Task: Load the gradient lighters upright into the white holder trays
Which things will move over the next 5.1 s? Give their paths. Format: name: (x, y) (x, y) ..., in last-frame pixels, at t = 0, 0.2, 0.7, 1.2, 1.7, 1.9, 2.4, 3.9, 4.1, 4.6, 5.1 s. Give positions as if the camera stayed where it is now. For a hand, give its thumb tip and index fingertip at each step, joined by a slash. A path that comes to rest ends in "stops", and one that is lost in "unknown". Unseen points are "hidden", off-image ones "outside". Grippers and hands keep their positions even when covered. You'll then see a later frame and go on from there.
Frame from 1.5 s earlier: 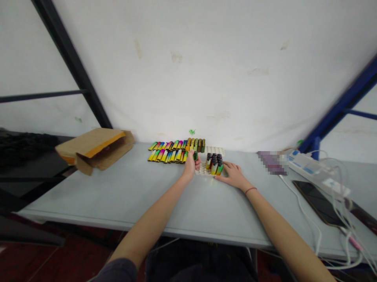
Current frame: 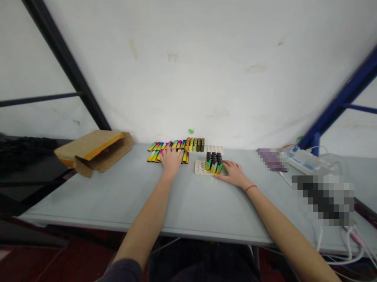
silver-yellow gradient lighter: (187, 157) (187, 157) (190, 149) (192, 156) (191, 156) (191, 156) (197, 158) (209, 165) stops
left hand: (182, 151)/(178, 149) (180, 153)/(177, 154) (191, 147)/(188, 148) (190, 145)/(195, 155) (188, 151)/(192, 159) (188, 149)/(192, 159) (195, 149)/(198, 160) (211, 166)/(209, 163) (211, 165)/(209, 163) (211, 165)/(210, 163) (189, 153)/(187, 154)

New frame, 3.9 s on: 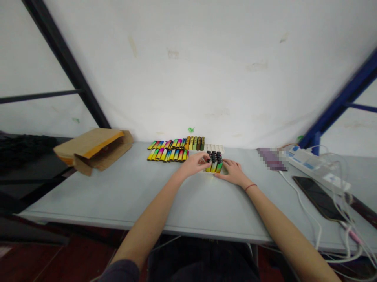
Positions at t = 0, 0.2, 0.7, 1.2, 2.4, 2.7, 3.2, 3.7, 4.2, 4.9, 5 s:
magenta-yellow gradient lighter: (184, 155) (184, 155) (184, 155) hidden (193, 157) (193, 151) (192, 154) (188, 155) (190, 155) (202, 156) (202, 156)
left hand: (210, 165)/(209, 162) (210, 164)/(209, 162) (211, 164)/(210, 162) (189, 152)/(187, 153) (192, 158)/(191, 156) (193, 154)/(195, 149) (188, 142)/(194, 155) (184, 148)/(189, 156) (187, 146)/(192, 155) (204, 155)/(206, 153) (204, 156)/(206, 152)

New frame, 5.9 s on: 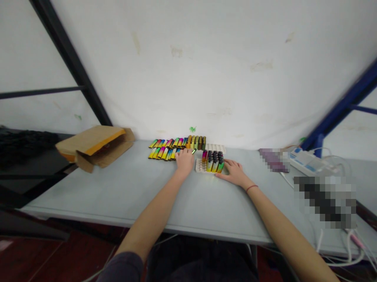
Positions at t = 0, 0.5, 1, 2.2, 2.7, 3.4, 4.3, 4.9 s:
green-yellow gradient lighter: (192, 153) (194, 153) (192, 154) (194, 150) (203, 157) stops
left hand: (192, 155)/(194, 152) (194, 144)/(197, 153) (190, 147)/(193, 155) (196, 149)/(197, 148) (205, 156)/(206, 154) (198, 152)/(199, 149) (185, 153)/(183, 154) (187, 144)/(188, 146)

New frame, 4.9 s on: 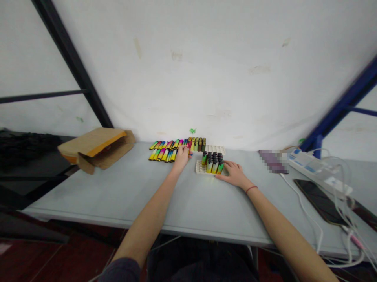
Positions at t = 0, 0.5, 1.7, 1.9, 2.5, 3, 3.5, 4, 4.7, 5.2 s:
red-yellow gradient lighter: (189, 146) hidden (187, 154) (186, 154) (201, 155) (204, 159) stops

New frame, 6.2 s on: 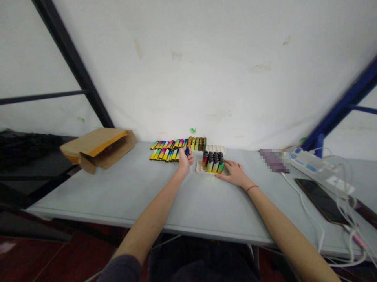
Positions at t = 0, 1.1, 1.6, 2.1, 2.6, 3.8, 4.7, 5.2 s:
blue-yellow gradient lighter: (187, 153) (204, 162) stops
left hand: (186, 146)/(189, 153) (204, 163)/(205, 157) (196, 154)/(197, 150) (184, 156)/(183, 155) (186, 157)/(184, 156) (192, 145)/(195, 151) stops

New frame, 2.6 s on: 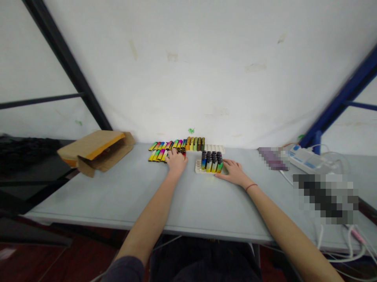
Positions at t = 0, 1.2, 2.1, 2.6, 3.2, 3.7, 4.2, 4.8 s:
red-yellow gradient lighter: (184, 156) (190, 155) (189, 154) (190, 153) (192, 156) (201, 160) (202, 163) (203, 163)
left hand: (185, 157)/(183, 157) (191, 146)/(194, 151) (189, 147)/(191, 151) (190, 145)/(192, 151) (193, 144)/(192, 148) (203, 163)/(205, 161) (206, 166)/(207, 162) (206, 165)/(206, 161)

